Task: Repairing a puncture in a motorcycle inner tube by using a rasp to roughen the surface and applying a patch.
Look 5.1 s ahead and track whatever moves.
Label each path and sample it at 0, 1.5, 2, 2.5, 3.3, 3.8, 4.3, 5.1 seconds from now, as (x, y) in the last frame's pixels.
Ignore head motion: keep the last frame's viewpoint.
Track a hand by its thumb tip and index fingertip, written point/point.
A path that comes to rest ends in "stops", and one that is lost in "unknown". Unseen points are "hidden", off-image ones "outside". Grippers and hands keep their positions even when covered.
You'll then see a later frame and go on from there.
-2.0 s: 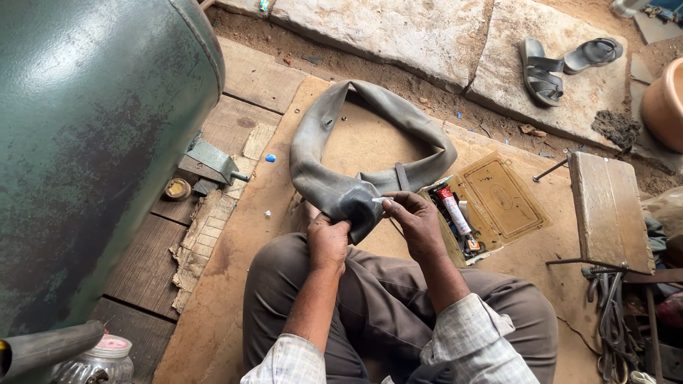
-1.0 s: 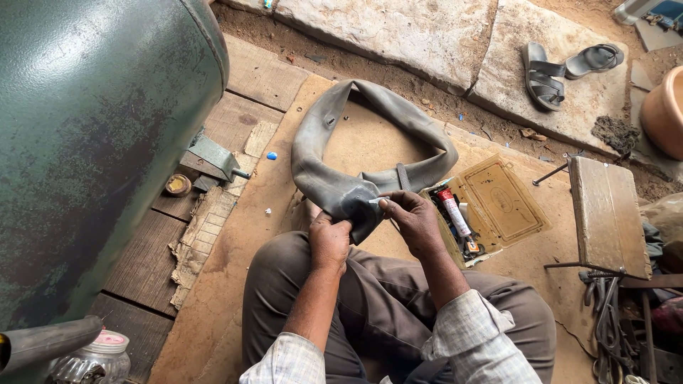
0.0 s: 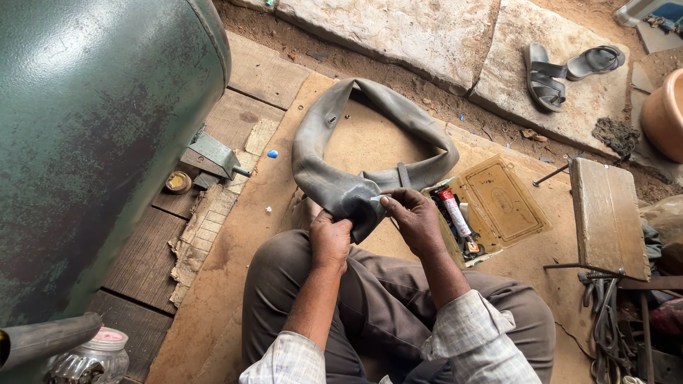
small white chalk piece: (377, 198) (376, 200) (376, 200) (375, 198) (387, 187) (387, 184) (410, 186) (382, 238)
left hand: (350, 221)/(351, 207) (349, 222)/(351, 207) (350, 221)/(351, 206) (349, 221)/(351, 205) (355, 216)/(337, 193) (357, 221)/(343, 192) (347, 223)/(350, 199) (352, 228)/(354, 206)
right hand: (383, 200)/(382, 196) (381, 201)/(382, 199) (382, 201)/(382, 198) (380, 199)/(380, 196) (396, 190)/(392, 186) (396, 186)/(390, 184) (419, 187)/(410, 186) (391, 228)/(390, 225)

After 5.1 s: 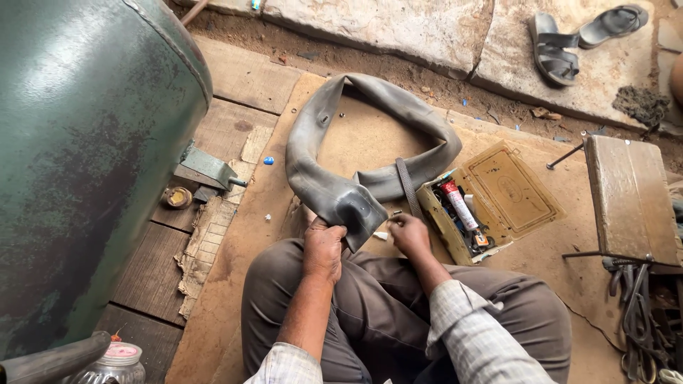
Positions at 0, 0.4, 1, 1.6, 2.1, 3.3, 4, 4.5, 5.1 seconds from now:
left hand: (345, 228)/(345, 207) (345, 228)/(348, 207) (344, 224)/(344, 203) (343, 224)/(345, 205) (341, 225)/(343, 205) (349, 215)/(340, 203) (350, 218)/(340, 202) stops
right hand: (390, 224)/(390, 221) (372, 197)/(368, 198) (375, 195)/(367, 195) (356, 220)/(369, 192) (357, 217)/(365, 202) (367, 199)/(364, 198) (363, 203)/(364, 203) stops

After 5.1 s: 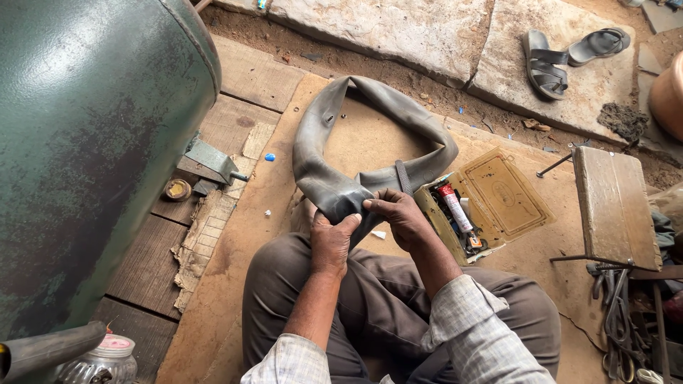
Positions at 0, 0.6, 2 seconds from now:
left hand: (358, 217)/(343, 196) (356, 215)/(341, 197) (341, 204)/(338, 189)
right hand: (367, 202)/(368, 202) (367, 203)/(368, 204) (407, 233)/(407, 228)

